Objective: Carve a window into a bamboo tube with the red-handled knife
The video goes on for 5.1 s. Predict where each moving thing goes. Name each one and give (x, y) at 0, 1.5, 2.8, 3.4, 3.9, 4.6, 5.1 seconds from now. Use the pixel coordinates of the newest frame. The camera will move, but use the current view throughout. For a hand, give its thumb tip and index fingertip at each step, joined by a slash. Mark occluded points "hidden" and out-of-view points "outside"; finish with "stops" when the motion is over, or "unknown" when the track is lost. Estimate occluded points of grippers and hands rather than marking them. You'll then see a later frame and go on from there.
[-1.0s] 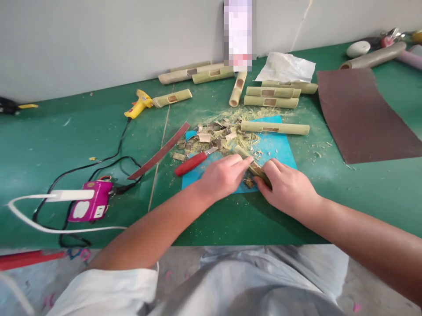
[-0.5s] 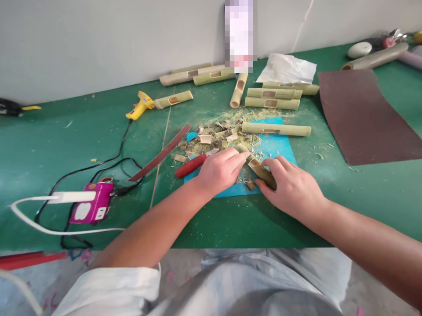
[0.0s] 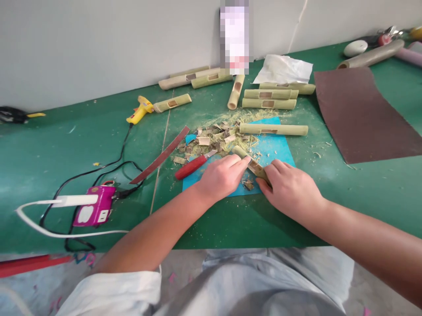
left hand: (245, 166)/(249, 159) (248, 164)/(252, 156) (248, 165)/(252, 158) (248, 158)/(252, 157) (242, 158)/(248, 153) (249, 162)/(253, 154) (251, 162)/(254, 154)

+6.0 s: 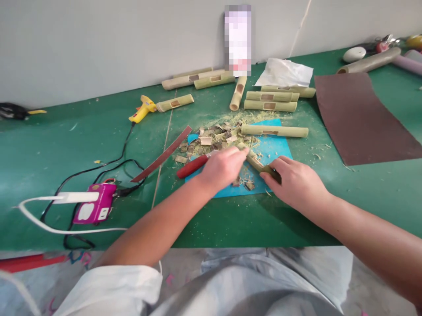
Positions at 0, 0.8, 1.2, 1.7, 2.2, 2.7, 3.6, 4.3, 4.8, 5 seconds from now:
left hand: (244, 156)/(247, 150) (246, 156)/(249, 150) (246, 159)/(249, 152) (242, 152)/(245, 149) (241, 150)/(243, 146) (242, 151)/(245, 148) (249, 157)/(248, 157) (251, 161)/(253, 156) stops
right hand: (264, 173)/(273, 177) (263, 175)/(271, 176) (264, 174)/(272, 177) (262, 173)/(271, 169) (267, 169)/(270, 169) (264, 177)/(270, 172) (263, 176)/(263, 171) stops

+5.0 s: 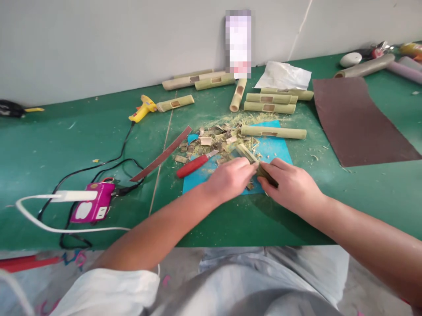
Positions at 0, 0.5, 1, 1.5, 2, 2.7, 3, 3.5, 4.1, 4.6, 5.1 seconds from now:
small folded piece of sandpaper: hidden hidden hidden (240, 142) (234, 143) (235, 158) (238, 157) (238, 158) hidden hidden hidden
left hand: (250, 163)/(252, 159) (248, 158)/(252, 153) (248, 160)/(253, 154) (242, 147)/(248, 143) (238, 145)/(242, 144) (241, 155)/(247, 153) (245, 159)/(247, 154) stops

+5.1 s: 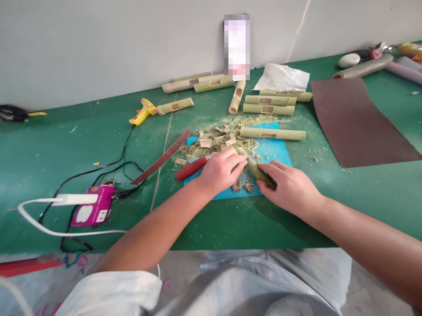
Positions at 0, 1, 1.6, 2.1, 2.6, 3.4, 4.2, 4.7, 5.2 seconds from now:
right hand: (262, 181)/(259, 174) (261, 181)/(259, 175) (262, 181)/(259, 176) (261, 181)/(259, 175) (261, 180)/(259, 175) (261, 181)/(260, 177) (260, 183)/(265, 181) stops

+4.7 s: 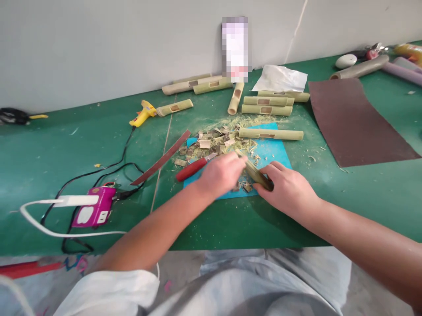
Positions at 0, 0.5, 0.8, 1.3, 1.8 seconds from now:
small folded piece of sandpaper: hidden (230, 163) (230, 156) (229, 153) (217, 152)
left hand: (244, 164)/(246, 160) (243, 158)/(247, 159) (240, 155)/(243, 155) (237, 151)/(236, 156) (223, 146)/(224, 149)
right hand: (258, 183)/(263, 181) (258, 182)/(262, 179) (257, 180)/(261, 175) stops

